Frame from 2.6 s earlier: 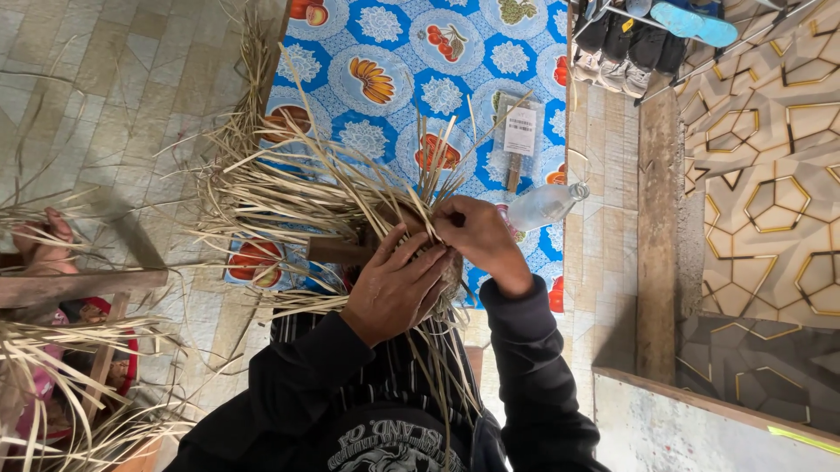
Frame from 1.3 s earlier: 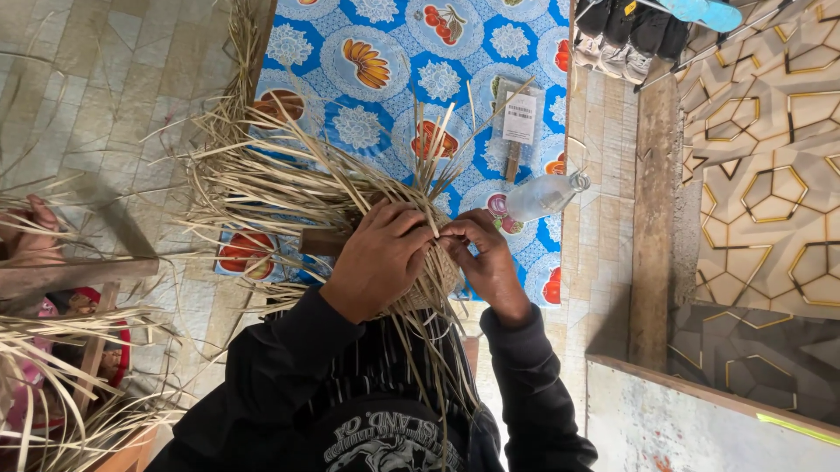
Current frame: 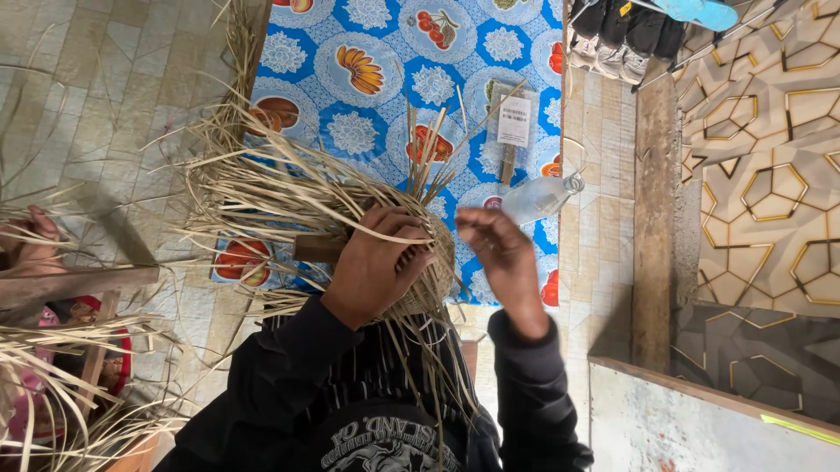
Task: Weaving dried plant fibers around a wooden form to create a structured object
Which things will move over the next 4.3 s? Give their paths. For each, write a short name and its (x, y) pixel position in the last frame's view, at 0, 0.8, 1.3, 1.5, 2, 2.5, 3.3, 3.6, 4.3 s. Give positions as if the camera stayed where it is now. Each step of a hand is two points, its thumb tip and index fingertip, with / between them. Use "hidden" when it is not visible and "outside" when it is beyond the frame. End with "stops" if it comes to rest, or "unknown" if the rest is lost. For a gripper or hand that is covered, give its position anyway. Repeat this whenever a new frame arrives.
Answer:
woven straw basket on wooden form: (409, 260) (393, 258) (395, 263) (392, 263) (376, 265) (399, 261) (402, 257) (400, 254) (405, 265)
left hand: (431, 248)/(426, 239) (423, 248)/(423, 240) (305, 329)/(312, 335) (219, 352)/(225, 351) (329, 342)/(317, 340) (383, 275)/(372, 284) (423, 253)/(411, 259) (454, 219)/(443, 220) (387, 286)/(375, 295)
right hand: (459, 237)/(458, 215) (430, 262)/(435, 232) (427, 269)/(430, 243) (430, 270)/(420, 249) (420, 276)/(394, 269) (440, 265)/(438, 236) (429, 248)/(433, 243) (437, 238)/(436, 240) (448, 242)/(441, 239)

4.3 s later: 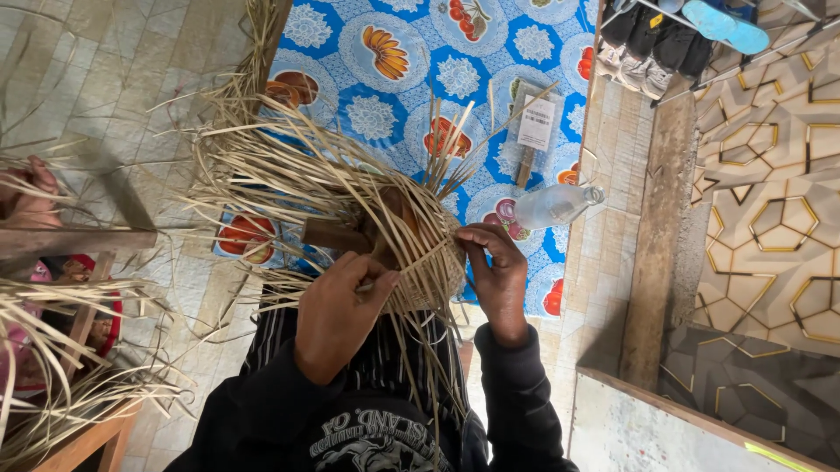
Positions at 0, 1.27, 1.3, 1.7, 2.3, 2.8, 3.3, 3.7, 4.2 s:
left hand: (398, 276)/(384, 283) (379, 264)/(383, 276) (383, 265)/(384, 276) (390, 263)/(386, 277) (386, 267)/(385, 279) (386, 268)/(383, 275) stops
right hand: (464, 237)/(457, 233) (456, 269)/(468, 245) (456, 268)/(467, 244) (455, 266)/(449, 240) (438, 301)/(465, 226) (419, 284)/(408, 266) (422, 127)/(450, 81) (438, 259)/(468, 216) (453, 233)/(460, 217)

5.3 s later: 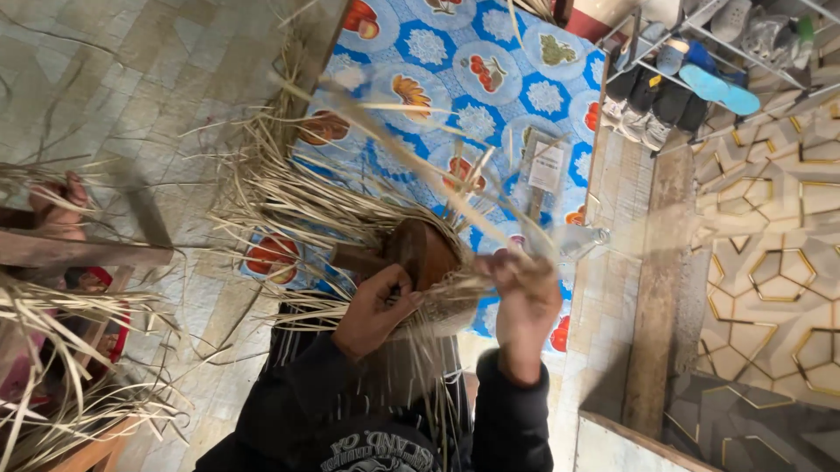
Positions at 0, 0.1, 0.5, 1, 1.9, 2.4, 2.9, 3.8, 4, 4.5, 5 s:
woven straw basket on wooden form: (433, 273) (436, 273) (439, 273) (433, 275) (431, 279) (435, 273) (444, 274) stops
left hand: (416, 291)/(407, 300) (417, 293)/(404, 301) (419, 291)/(404, 300) (418, 283)/(409, 294) (424, 285)/(410, 295) (429, 282)/(410, 296) (432, 280)/(445, 268) (439, 279)/(452, 273) (433, 280)/(448, 266) (450, 278)/(457, 263) (436, 284)/(449, 274)
right hand: (493, 269)/(505, 274) (515, 315)/(523, 318) (502, 370)/(515, 333) (425, 304)/(428, 281) (428, 283)/(426, 267) (444, 311)/(441, 297) (459, 308)/(453, 287) (462, 309)/(457, 288) (460, 280)/(459, 263) (476, 296)/(463, 280) (465, 304)/(464, 281)

